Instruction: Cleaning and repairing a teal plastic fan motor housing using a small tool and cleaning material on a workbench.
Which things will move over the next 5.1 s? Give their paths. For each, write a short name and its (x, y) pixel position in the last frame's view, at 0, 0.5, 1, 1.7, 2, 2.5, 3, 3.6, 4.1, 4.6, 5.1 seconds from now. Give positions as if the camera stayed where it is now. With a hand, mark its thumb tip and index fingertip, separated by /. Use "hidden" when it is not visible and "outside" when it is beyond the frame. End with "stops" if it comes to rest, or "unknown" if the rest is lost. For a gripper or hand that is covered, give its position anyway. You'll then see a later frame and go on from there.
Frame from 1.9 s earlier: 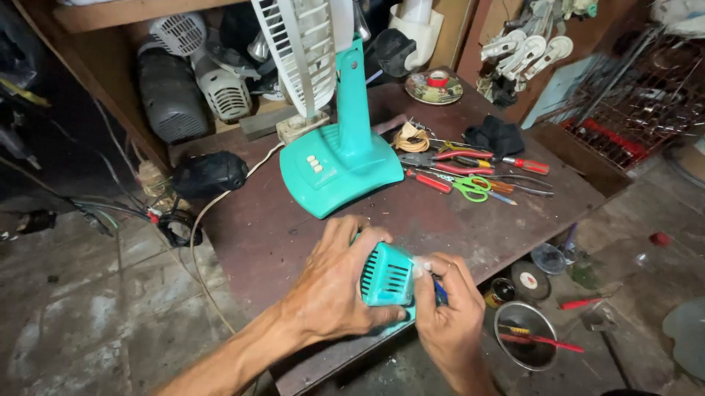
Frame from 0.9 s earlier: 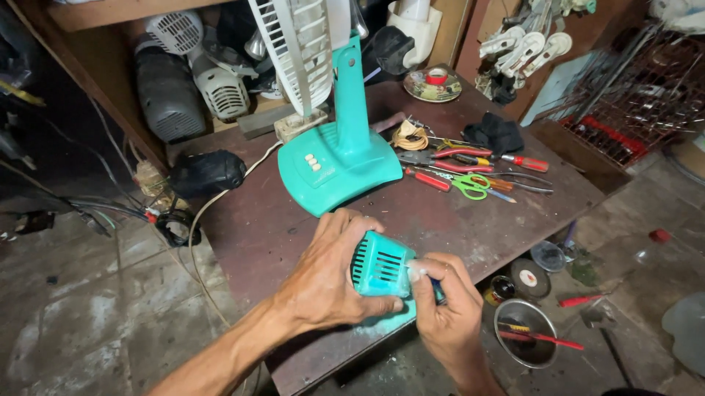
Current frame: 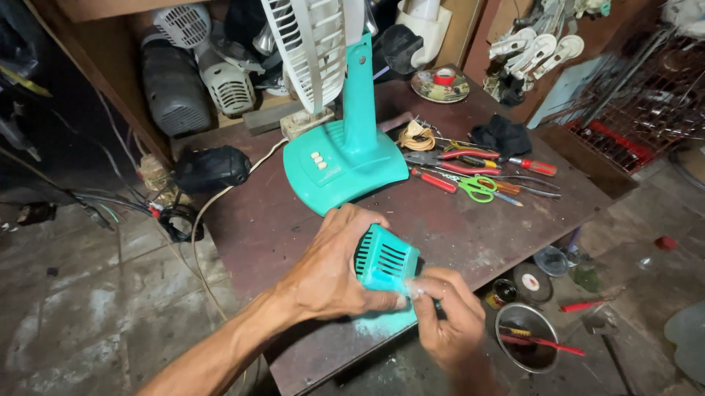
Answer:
teal slotted fan motor housing: (387, 261) (385, 258) (386, 259) (387, 258) (371, 260) (375, 267) (376, 257) (379, 255) stops
small blue-handled scraping tool: (432, 298) (431, 306) (433, 295) (433, 310) (450, 299) (437, 291) (436, 293) (439, 293) (437, 299) (437, 297) (439, 290)
left hand: (400, 306)/(388, 230) (397, 306)/(389, 233) (401, 304)/(386, 225) (401, 300)/(386, 225) (372, 306)/(378, 225) (380, 314)/(389, 238) (391, 298)/(383, 230) (394, 296)/(386, 229) stops
right hand: (421, 293)/(411, 284) (419, 295)/(408, 293) (420, 288)/(410, 277) (418, 299)/(408, 295) (444, 277)/(443, 254) (426, 280)/(424, 261) (419, 276)/(411, 266) (420, 276)/(412, 270) (420, 283)/(412, 278) (420, 282)/(409, 272) (421, 278)/(408, 268)

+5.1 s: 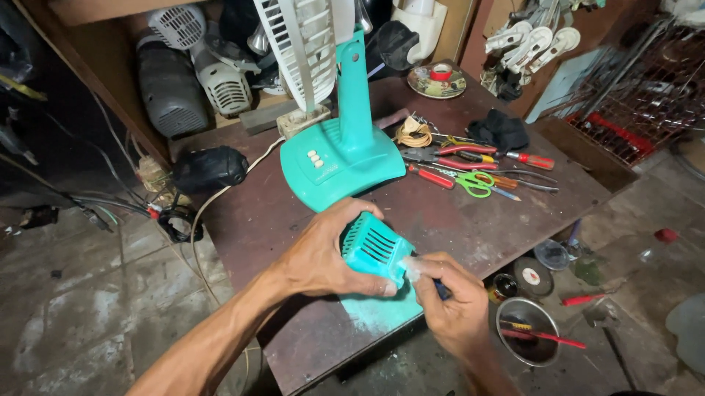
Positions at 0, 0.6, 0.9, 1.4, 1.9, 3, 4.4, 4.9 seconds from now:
small blue-handled scraping tool: (436, 286) (436, 289) (439, 289) (435, 276) (431, 277) (432, 284) (431, 300) (434, 285)
left hand: (391, 290)/(383, 222) (377, 297)/(384, 224) (378, 298)/(385, 224) (370, 301)/(373, 220) (377, 302)/(378, 221) stops
right hand: (418, 274)/(405, 264) (417, 282)/(401, 276) (417, 281)/(402, 276) (420, 268)/(408, 251) (416, 260)/(405, 244) (418, 272)/(407, 265) (409, 284)/(397, 270) (414, 270)/(400, 258)

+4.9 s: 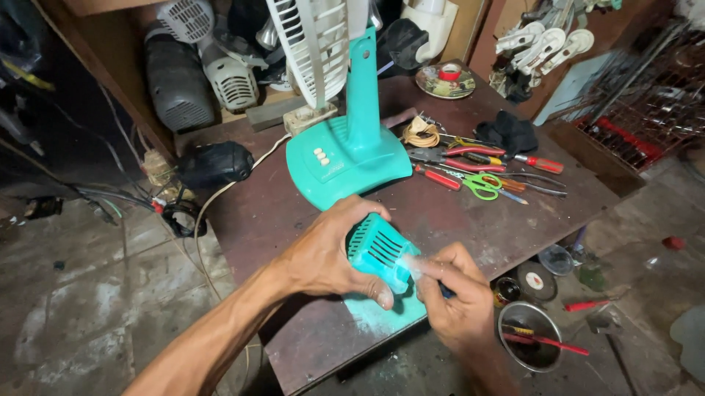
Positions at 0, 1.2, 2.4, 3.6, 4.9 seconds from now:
teal slotted fan motor housing: (383, 252) (366, 244) (378, 249) (374, 244) (375, 240)
small blue-handled scraping tool: (441, 287) (438, 299) (430, 278) (440, 265) (437, 271)
left hand: (388, 304)/(390, 224) (379, 300)/(368, 211) (415, 295)/(356, 217) (381, 295)/(382, 214) (380, 292)/(382, 210)
right hand: (421, 271)/(407, 259) (417, 285)/(404, 272) (414, 268)/(413, 250) (423, 249)/(414, 235) (420, 260)/(406, 248)

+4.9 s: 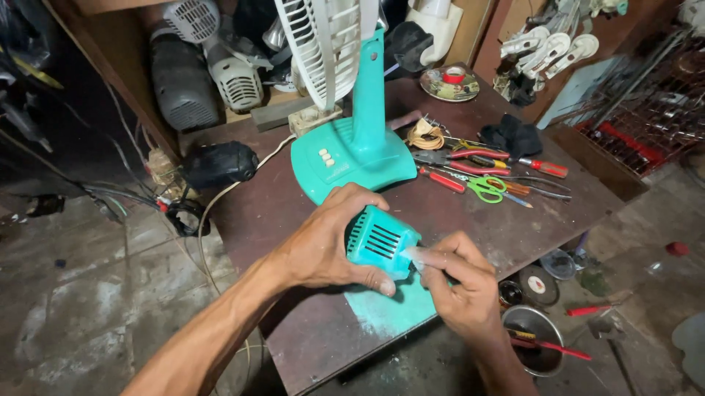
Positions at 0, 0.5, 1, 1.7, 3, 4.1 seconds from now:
teal slotted fan motor housing: (382, 242) (378, 242) (370, 250) (355, 247) (361, 254) (361, 254)
small blue-handled scraping tool: (443, 274) (454, 292) (469, 292) (420, 283) (406, 281) (404, 288)
left hand: (386, 294)/(389, 212) (377, 295)/(388, 204) (361, 289)/(409, 220) (383, 242)/(393, 220) (377, 224)/(395, 217) (378, 224)/(396, 217)
right hand: (426, 262)/(412, 250) (430, 281)/(419, 272) (448, 288)/(438, 274) (408, 280)/(395, 271) (394, 273)/(411, 288) (392, 286)/(403, 291)

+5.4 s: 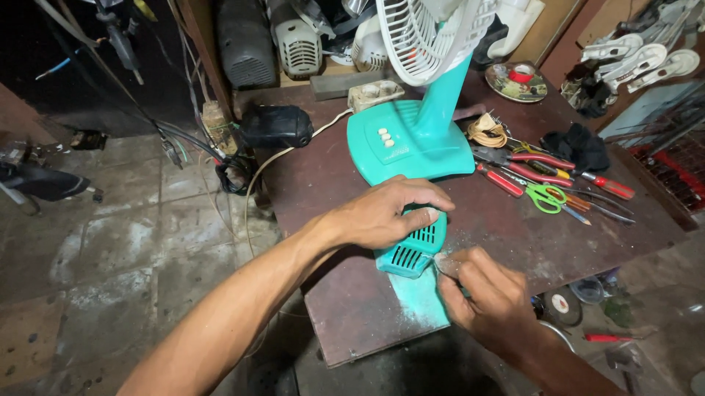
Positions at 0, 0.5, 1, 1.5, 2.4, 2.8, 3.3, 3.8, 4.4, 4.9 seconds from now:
left hand: (437, 213)/(453, 209) (438, 214)/(453, 210) (438, 213)/(453, 211) (439, 213)/(454, 211) (437, 216)/(453, 213) (433, 209)/(454, 213) (433, 210)/(453, 212) (434, 211)/(454, 212) (433, 212)/(453, 213) (438, 256)/(456, 214)
right hand: (448, 267)/(470, 293) (448, 266)/(462, 288) (441, 277)/(458, 296) (438, 276)/(449, 291) (457, 265)/(454, 264) (449, 266)/(446, 271) (444, 272)/(450, 277) (444, 271)/(450, 280) (442, 278)/(442, 283) (444, 279)/(443, 282)

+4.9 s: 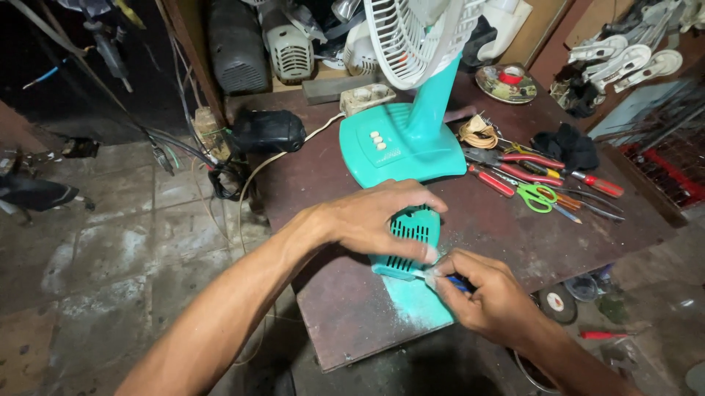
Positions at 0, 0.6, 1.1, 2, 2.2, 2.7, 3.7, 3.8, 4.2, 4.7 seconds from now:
teal slotted fan motor housing: (407, 242) (428, 237) (432, 232) (425, 242) (429, 247) (429, 246) (426, 244) (426, 244) (427, 247) (428, 239)
small blue-handled scraping tool: (454, 282) (487, 261) (492, 258) (497, 261) (494, 263) (488, 268) (489, 264) (488, 271) (490, 272) (492, 266)
left hand: (430, 258)/(447, 215) (449, 225)/(453, 195) (450, 216)/(446, 188) (443, 223)/(455, 200) (457, 232)/(463, 210) (459, 233)/(466, 210) (450, 227)/(463, 207) (450, 229)/(464, 208) (454, 234)/(464, 211) (455, 222)/(464, 206)
right hand: (438, 280)/(437, 283) (470, 255)/(463, 255) (470, 248)/(468, 245) (482, 257)/(475, 254) (478, 261)/(472, 256) (469, 262)/(467, 266) (464, 259)/(462, 257) (459, 265)/(463, 270) (464, 265)/(469, 272) (473, 264)/(473, 264)

